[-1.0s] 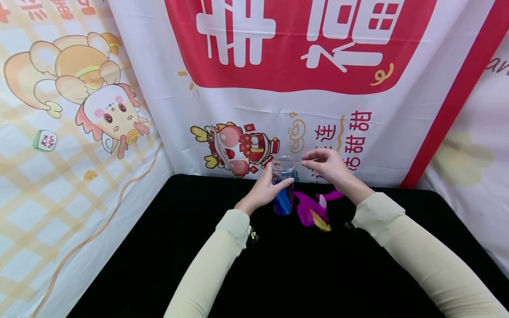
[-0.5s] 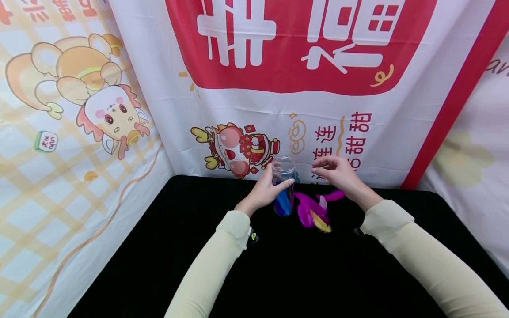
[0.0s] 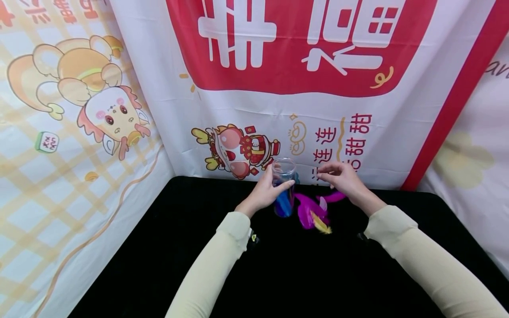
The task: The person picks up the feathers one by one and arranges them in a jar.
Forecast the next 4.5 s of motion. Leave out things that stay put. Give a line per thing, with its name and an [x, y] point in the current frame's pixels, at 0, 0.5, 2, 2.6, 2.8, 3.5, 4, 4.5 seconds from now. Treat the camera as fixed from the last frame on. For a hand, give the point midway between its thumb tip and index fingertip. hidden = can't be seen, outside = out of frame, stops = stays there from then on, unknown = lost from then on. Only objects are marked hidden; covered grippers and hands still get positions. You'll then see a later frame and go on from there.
right hand: [314, 173] [318, 178] [336, 186] [339, 187] [339, 190] [336, 192] stops

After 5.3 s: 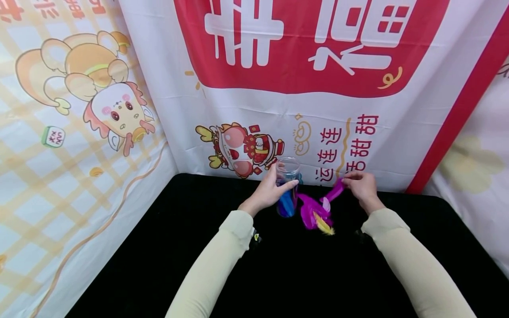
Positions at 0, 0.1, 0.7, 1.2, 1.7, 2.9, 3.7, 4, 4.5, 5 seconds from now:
narrow magenta feather: [335, 192] [335, 191] [337, 186] [340, 185] [338, 182] [332, 175] [329, 171] [325, 169] [320, 162] [312, 159]
right hand: [338, 178] [338, 176] [338, 170] [341, 167] [340, 164] [335, 158] [331, 152] [329, 149] [326, 144] [319, 142]

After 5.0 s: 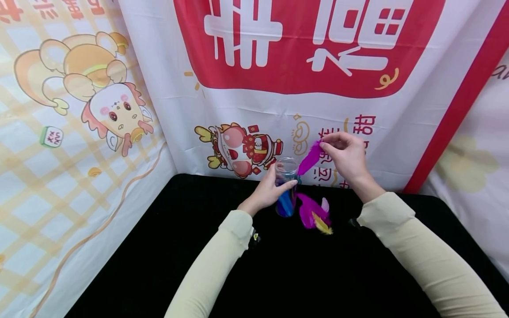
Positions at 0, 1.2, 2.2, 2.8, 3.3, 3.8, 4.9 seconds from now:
narrow magenta feather: [311, 159] [296, 156] [290, 172] [288, 201] stops
right hand: [318, 142] [298, 136] [286, 156] [285, 157] [291, 156] [299, 161] [309, 180]

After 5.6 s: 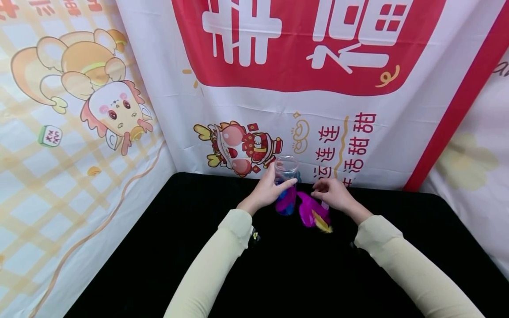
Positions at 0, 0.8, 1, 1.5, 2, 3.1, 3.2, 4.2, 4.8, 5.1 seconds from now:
right hand: [308, 192] [309, 199] [308, 200] [307, 202] [305, 204] [304, 207] [304, 207] [304, 203] [307, 202] [307, 200]

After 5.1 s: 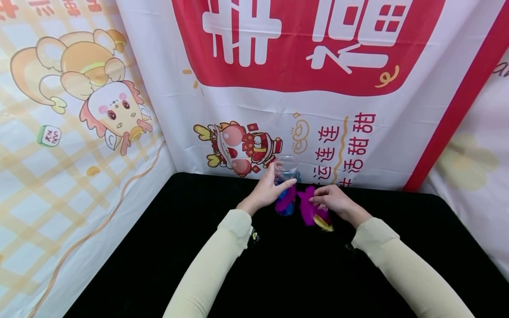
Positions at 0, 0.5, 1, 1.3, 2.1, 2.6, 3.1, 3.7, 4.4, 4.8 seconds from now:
broad magenta feather: [307, 206] [307, 201] [309, 197] [309, 193] [311, 186] [310, 178] [309, 168] [306, 154] [303, 142] [300, 142]
right hand: [307, 200] [308, 197] [309, 191] [311, 189] [312, 180] [312, 173] [311, 163] [308, 149] [305, 137] [304, 139]

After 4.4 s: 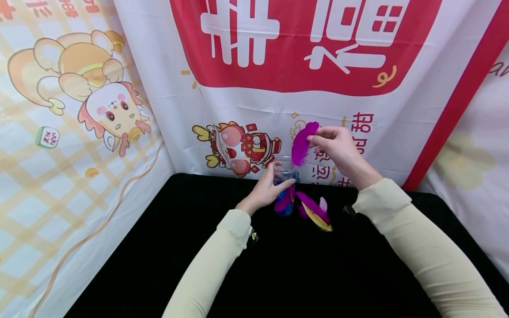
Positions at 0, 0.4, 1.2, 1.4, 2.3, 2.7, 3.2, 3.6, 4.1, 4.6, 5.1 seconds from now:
broad magenta feather: [301, 142] [299, 142] [292, 145] [292, 147] [288, 160] [286, 163] [282, 194] stops
right hand: [303, 137] [303, 138] [296, 141] [295, 143] [289, 157] [288, 159] [286, 158] [288, 159] [292, 161] [301, 166] [312, 172]

